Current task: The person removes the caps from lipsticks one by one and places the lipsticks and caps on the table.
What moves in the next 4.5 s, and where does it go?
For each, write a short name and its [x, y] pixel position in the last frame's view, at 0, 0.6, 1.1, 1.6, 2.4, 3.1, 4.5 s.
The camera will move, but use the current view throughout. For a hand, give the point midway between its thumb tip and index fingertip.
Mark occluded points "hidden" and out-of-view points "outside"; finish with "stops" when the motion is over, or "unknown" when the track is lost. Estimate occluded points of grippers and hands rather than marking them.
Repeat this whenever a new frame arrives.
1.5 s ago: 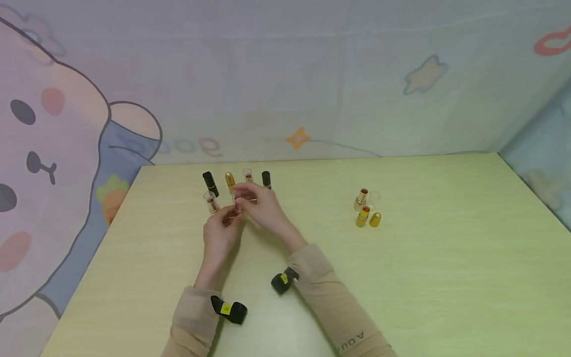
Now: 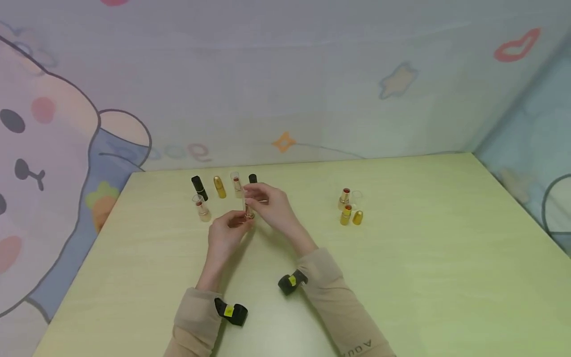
rose-gold lipstick: [249, 211] [268, 214] [283, 216] [299, 220] [325, 228] [340, 231] [346, 233]
clear lipstick cap: [247, 199] [267, 200] [283, 200] [300, 202] [332, 211] [351, 210] [366, 230]
left hand: [261, 214] [279, 217] [293, 219] [309, 222] [333, 229] [347, 234] [354, 233]
right hand: [256, 193] [276, 194] [290, 195] [308, 197] [337, 211] [357, 210] [373, 226]

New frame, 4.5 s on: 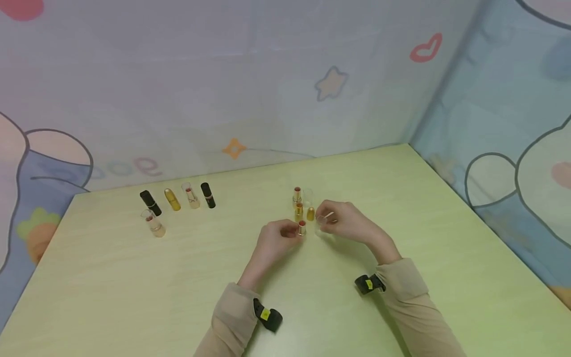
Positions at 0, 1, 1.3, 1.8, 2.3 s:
left hand: [309, 229] [307, 229] [308, 227] [302, 226] [292, 225]
right hand: [325, 220] [323, 218] [320, 219] [317, 204] [304, 203]

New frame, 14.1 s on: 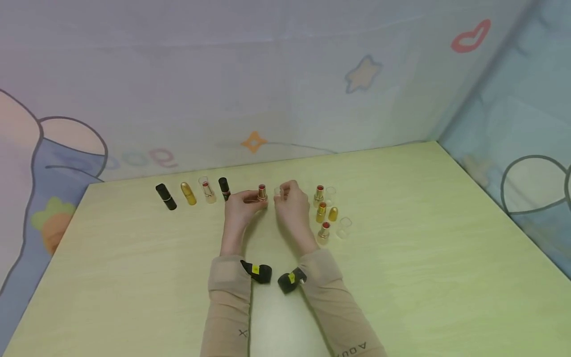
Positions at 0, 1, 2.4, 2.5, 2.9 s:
left hand: [274, 196] [275, 198] [268, 199] [267, 199] [254, 201]
right hand: [287, 191] [285, 190] [278, 177] [277, 177] [268, 174]

